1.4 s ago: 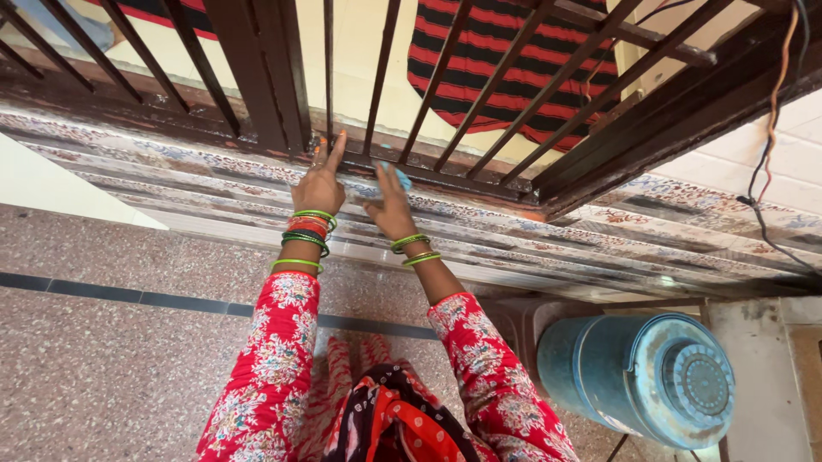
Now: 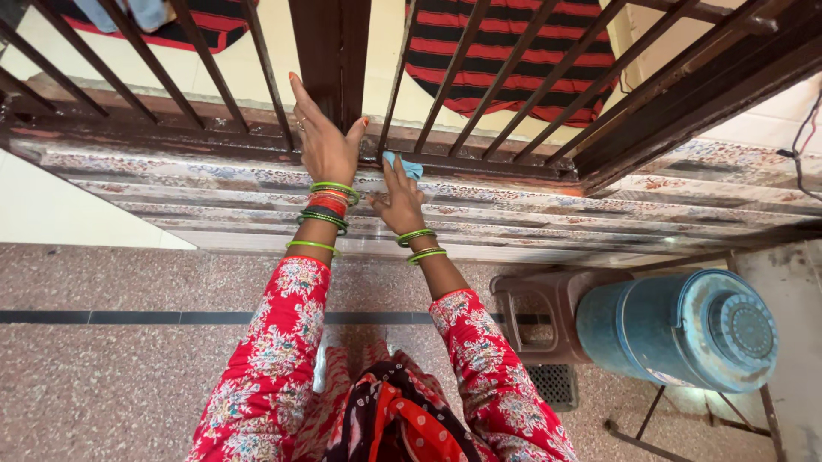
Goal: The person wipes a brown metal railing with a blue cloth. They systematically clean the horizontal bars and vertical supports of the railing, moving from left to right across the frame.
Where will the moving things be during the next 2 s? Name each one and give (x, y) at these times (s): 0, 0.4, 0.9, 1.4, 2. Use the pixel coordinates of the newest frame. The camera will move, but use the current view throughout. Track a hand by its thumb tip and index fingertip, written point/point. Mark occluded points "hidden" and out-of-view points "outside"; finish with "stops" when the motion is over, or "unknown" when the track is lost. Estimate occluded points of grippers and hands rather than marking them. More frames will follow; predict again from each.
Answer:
blue cloth: (405, 166) (451, 175) (389, 166) (390, 164) (413, 165)
right hand: (370, 202)/(386, 159) (410, 186)/(439, 157) (372, 199)/(379, 166) (344, 166)/(366, 130) (404, 200)/(402, 165)

